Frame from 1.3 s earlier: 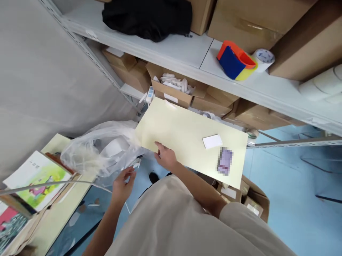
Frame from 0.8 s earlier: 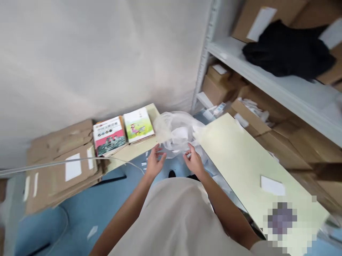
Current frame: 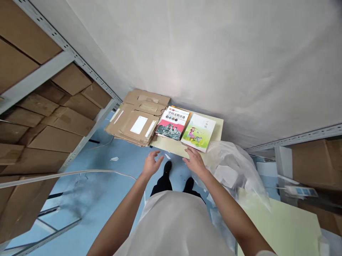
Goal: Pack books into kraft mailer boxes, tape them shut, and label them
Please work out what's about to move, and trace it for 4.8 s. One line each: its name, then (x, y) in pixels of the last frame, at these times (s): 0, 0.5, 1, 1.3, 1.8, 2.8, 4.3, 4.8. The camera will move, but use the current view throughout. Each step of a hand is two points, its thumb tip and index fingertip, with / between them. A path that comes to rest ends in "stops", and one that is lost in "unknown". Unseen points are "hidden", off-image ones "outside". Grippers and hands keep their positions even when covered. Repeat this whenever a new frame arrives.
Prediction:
pink and white paperback book: (173, 123) (175, 124) (173, 136) (178, 141) (252, 234) outside outside outside
left hand: (163, 156)/(161, 152) (163, 135)/(160, 127) (159, 138)/(161, 138) (164, 142)/(167, 139) (237, 226)/(240, 217) outside outside outside
right hand: (184, 158)/(184, 150) (171, 140)/(172, 126) (174, 150)/(172, 138) (176, 160)/(177, 145) outside outside outside unknown

